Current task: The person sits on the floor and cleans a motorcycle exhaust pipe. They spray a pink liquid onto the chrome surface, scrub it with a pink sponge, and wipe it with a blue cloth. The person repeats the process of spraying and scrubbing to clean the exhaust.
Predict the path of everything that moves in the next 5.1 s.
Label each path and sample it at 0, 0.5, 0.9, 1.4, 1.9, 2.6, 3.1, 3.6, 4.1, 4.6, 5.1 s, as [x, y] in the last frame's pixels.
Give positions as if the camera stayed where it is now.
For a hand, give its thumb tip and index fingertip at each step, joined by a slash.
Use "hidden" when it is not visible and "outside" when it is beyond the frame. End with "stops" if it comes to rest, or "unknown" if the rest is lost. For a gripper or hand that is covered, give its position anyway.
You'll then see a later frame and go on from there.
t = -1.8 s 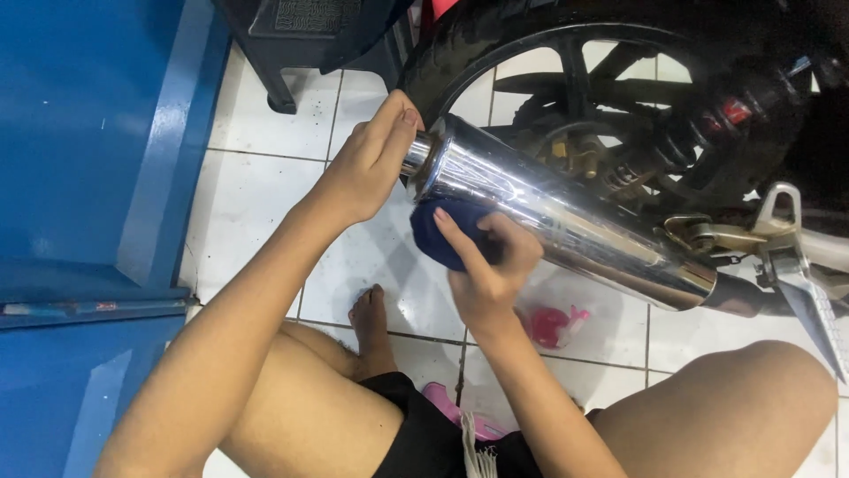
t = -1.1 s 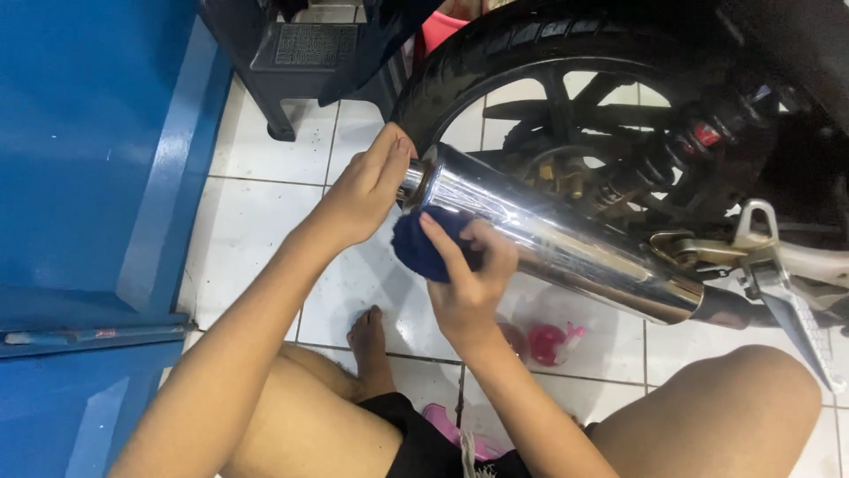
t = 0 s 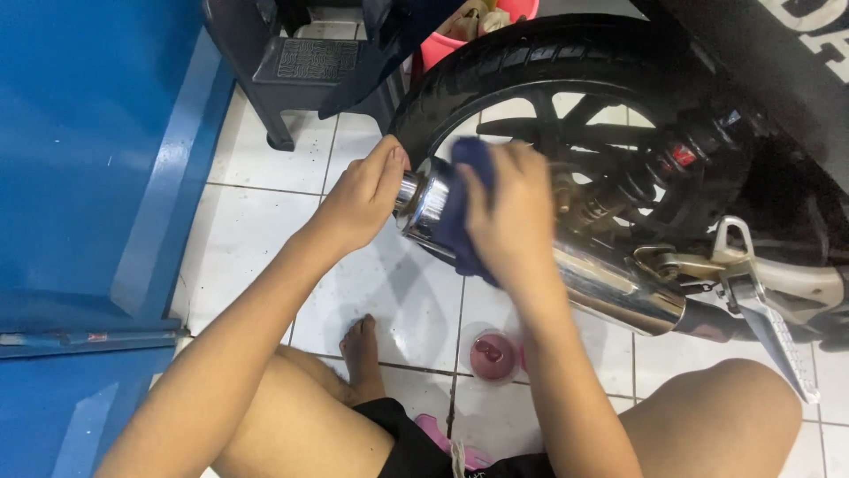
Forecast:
dark blue cloth: [464, 206] [450, 206] [463, 202] [492, 222] [532, 244] [542, 246] [587, 273] [616, 279] [622, 280] [626, 289] [639, 305]
left hand: [396, 146]/[404, 175] [395, 147]/[405, 172] [393, 146]/[404, 173] [393, 148]/[404, 174] [391, 148]/[403, 173] [389, 149]/[400, 173] [393, 151]/[399, 174] [394, 153]/[400, 176] [388, 150]/[393, 170] [382, 149]/[386, 168] [376, 151]/[378, 168]
right hand: [465, 166]/[475, 156] [451, 183]/[457, 156] [468, 175]/[468, 153] [511, 210]/[501, 145] [550, 254]/[547, 205] [543, 245]/[551, 204] [594, 281]/[597, 246] [633, 280]/[630, 250] [634, 273]/[636, 243] [633, 289]/[636, 267] [642, 313]/[651, 293]

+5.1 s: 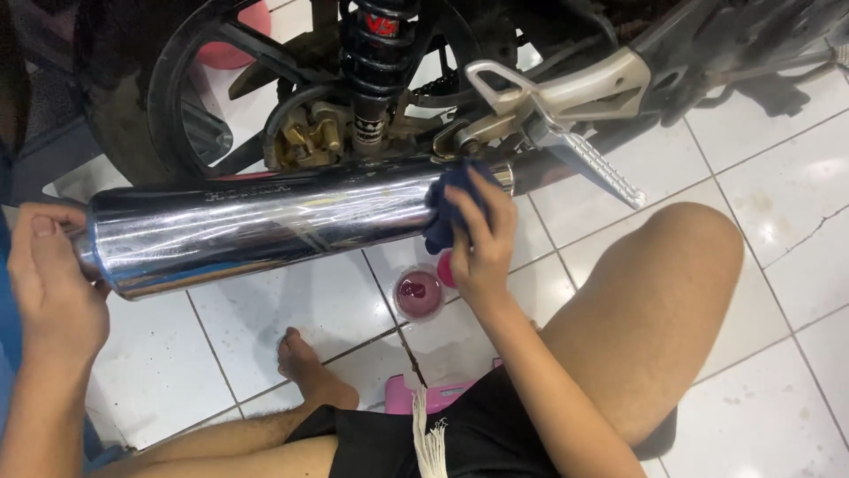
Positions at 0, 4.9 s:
dark blue cloth: [451, 207] [473, 257]
pink spray bottle: [447, 270] [465, 278]
left hand: [45, 221]/[87, 230] [48, 282]/[52, 299]
right hand: [460, 212]/[452, 190] [460, 274]/[463, 260]

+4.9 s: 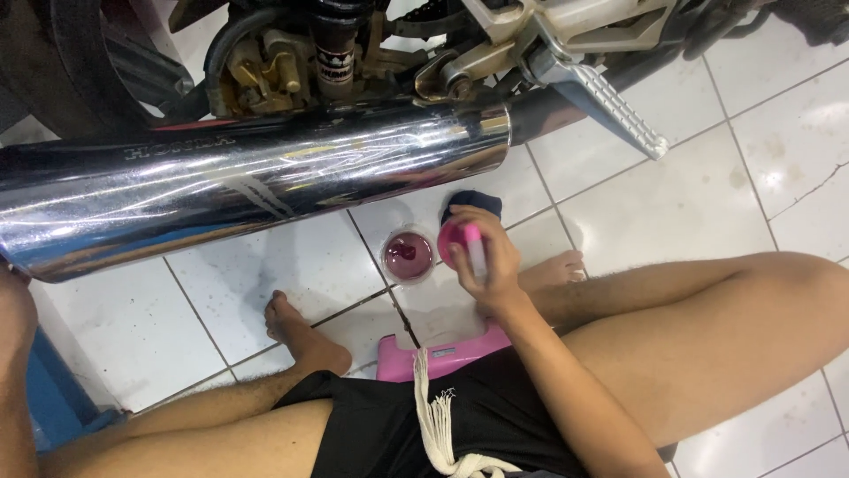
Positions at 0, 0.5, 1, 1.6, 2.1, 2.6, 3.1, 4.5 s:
pink spray bottle: [460, 244] [439, 262] [469, 245] [440, 271] [411, 283] [372, 299] [332, 320] [252, 346]
left hand: [2, 254]/[10, 273] [21, 250]/[26, 259] [10, 238]/[23, 227] outside/[12, 197] outside/[2, 196] outside outside outside
right hand: [455, 240]/[459, 224] [436, 250]/[429, 245] [474, 224]/[473, 211] [441, 254]/[432, 251] [405, 273]/[402, 265] [366, 287]/[361, 278] [320, 310]/[316, 303] [236, 327]/[231, 321]

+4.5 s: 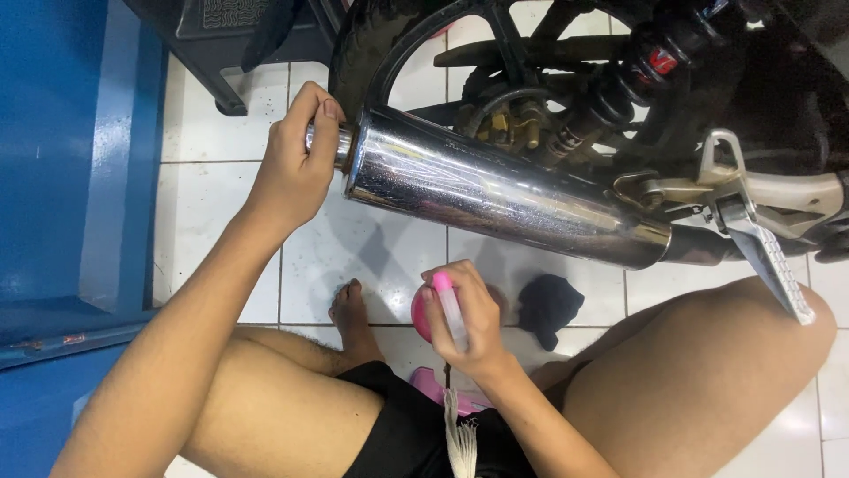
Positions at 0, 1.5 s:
pink spray bottle: [434, 309] [544, 287]
right hand: [429, 289]/[430, 284] [527, 277]/[550, 269]

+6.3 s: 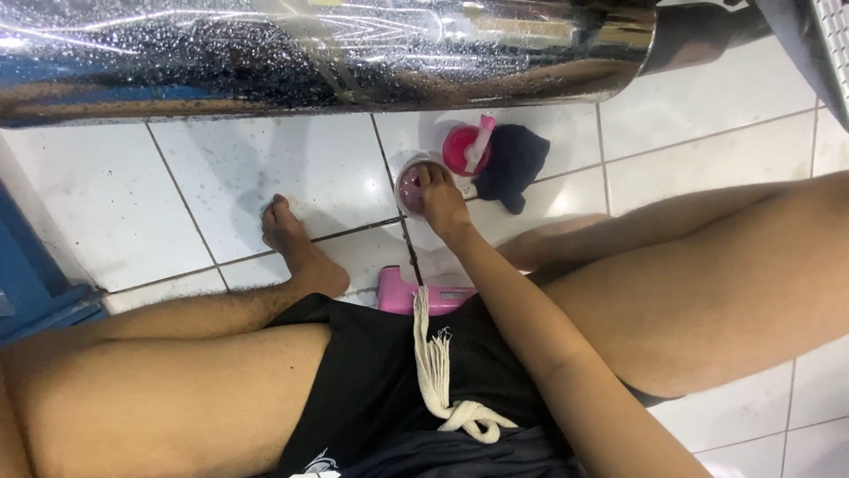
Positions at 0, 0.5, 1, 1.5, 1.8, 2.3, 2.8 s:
right hand: [429, 195]/[422, 171] [434, 192]/[423, 167] [427, 196]/[431, 177] [425, 199]/[423, 174] [428, 195]/[426, 173] [426, 191]/[436, 169] [411, 187]/[419, 176]

